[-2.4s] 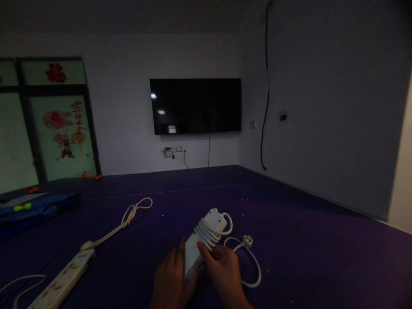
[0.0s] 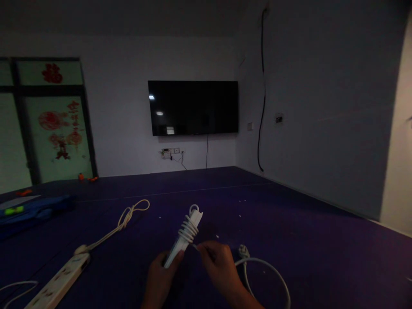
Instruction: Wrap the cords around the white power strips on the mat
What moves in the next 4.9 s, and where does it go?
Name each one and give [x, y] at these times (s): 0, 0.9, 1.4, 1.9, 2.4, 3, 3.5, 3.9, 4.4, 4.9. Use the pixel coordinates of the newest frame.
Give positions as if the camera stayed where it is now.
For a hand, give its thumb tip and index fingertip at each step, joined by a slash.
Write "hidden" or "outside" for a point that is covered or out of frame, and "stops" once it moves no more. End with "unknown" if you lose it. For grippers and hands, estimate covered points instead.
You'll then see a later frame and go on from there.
white power strip with blue sockets: [185, 238] [187, 241] [195, 244] [194, 242] [188, 240] [195, 242] [196, 244] [199, 241] [195, 243] [181, 236]
left hand: [183, 250]/[178, 258] [182, 258]/[175, 254] [188, 267]/[177, 245] [183, 260]/[177, 241] [175, 253]/[171, 241] [175, 262]/[183, 251] [177, 265]/[188, 258] [193, 277]/[190, 254] [188, 259]/[187, 254] [179, 248]/[175, 246]
right hand: [200, 245]/[199, 260] [194, 260]/[194, 269] [197, 247]/[210, 266] [198, 247]/[210, 263] [194, 250]/[199, 257] [193, 248]/[203, 273] [195, 245]/[200, 271] [201, 240]/[206, 260] [194, 249]/[192, 255] [202, 241]/[200, 265]

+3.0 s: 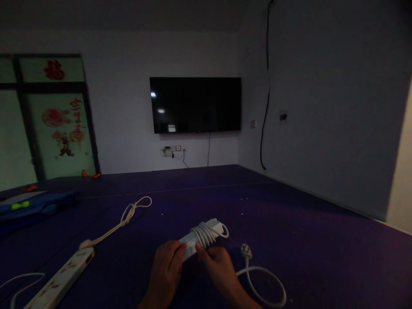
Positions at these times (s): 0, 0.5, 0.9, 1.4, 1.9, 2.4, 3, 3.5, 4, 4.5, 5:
white power strip with blue sockets: [198, 239] [199, 240] [202, 238] [198, 240] [184, 233] [189, 233] [199, 239] [202, 239] [196, 248] [186, 237] [192, 239]
left hand: [178, 258]/[186, 248] [180, 261]/[192, 254] [196, 273]/[193, 251] [191, 256]/[190, 250] [182, 244]/[178, 243] [186, 250]/[178, 241] [182, 264]/[184, 243] [187, 258]/[180, 235] [187, 254]/[194, 262] [183, 246]/[186, 251] [191, 257]/[188, 251]
right hand: [196, 245]/[205, 269] [198, 242]/[203, 267] [204, 237]/[209, 257] [198, 245]/[195, 251] [205, 238]/[202, 261] [209, 237]/[203, 259] [207, 234]/[204, 262] [206, 232]/[209, 259] [201, 239]/[205, 262] [207, 235]/[204, 259] [207, 235]/[207, 266]

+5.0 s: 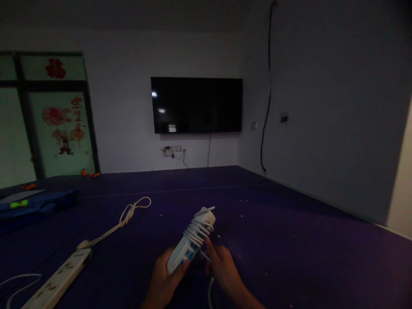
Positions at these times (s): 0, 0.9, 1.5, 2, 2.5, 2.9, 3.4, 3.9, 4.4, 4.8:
white power strip with blue sockets: [191, 241] [179, 234] [176, 230] [199, 246] [194, 245] [185, 237] [178, 234] [190, 244] [189, 253] [194, 277]
left hand: [189, 260]/[187, 254] [178, 251]/[175, 246] [177, 249]/[172, 243] [194, 271]/[192, 258] [188, 264]/[191, 258] [179, 249]/[184, 251] [178, 247]/[175, 247] [188, 260]/[184, 263] [185, 267]/[178, 268] [189, 292]/[182, 286]
right hand: [206, 238]/[206, 269] [211, 248]/[206, 231] [236, 238]/[229, 236] [198, 251]/[190, 236] unknown

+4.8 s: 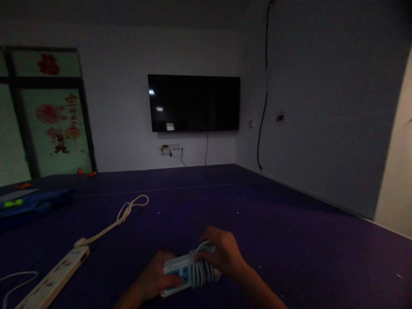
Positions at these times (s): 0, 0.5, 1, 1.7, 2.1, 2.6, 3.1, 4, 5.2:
white power strip with blue sockets: [190, 271] [202, 291] [185, 240] [174, 235] [183, 235] [187, 234] [195, 234] [193, 234] [250, 218]
left hand: [185, 285]/[178, 280] [176, 297]/[180, 283] [176, 249]/[183, 255] [172, 242]/[172, 251] [182, 255]/[180, 249] [171, 257]/[177, 234] [185, 260]/[194, 244] [190, 259]/[186, 250] [190, 263]/[189, 245]
right hand: [193, 260]/[199, 245] [196, 255]/[198, 257] [196, 248]/[193, 255] [199, 257]/[193, 259] [202, 259]/[193, 257] [194, 249]/[200, 248] [195, 242]/[207, 248] [197, 241]/[205, 242] [245, 212]/[243, 218]

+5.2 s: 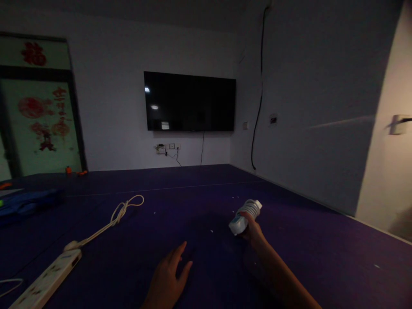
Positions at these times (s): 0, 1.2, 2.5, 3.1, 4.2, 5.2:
white power strip with blue sockets: [246, 217] [251, 218] [252, 218] [255, 223] stops
left hand: [188, 262]/[188, 244] [187, 262]/[188, 249] [184, 259]/[185, 250] [182, 255]/[184, 250] [184, 270]/[189, 277] [185, 271]/[189, 275]
right hand: [241, 211]/[239, 217] [251, 226]/[253, 211] [249, 224]/[256, 209] [225, 223]/[225, 213] [192, 273]/[184, 271] [192, 274]/[184, 272]

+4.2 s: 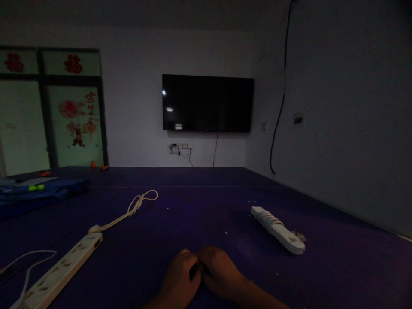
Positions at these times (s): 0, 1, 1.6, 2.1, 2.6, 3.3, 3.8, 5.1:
long cream power strip with knotted cord: [71, 261] [71, 261] [71, 261] [71, 261] [71, 261] [71, 261] [71, 261] [80, 252]
left hand: [197, 269]/[201, 276] [197, 269]/[202, 274] [196, 270]/[202, 275] [197, 270]/[201, 277] [197, 269]/[202, 275] [197, 270]/[202, 275] [197, 269]/[202, 275] [142, 212]/[145, 213]
right hand: [204, 273]/[196, 270] [205, 274]/[196, 270] [204, 273]/[196, 270] [205, 274]/[196, 271] [205, 274]/[196, 271] [205, 273]/[196, 270] [204, 273]/[196, 270] [196, 274]/[189, 260]

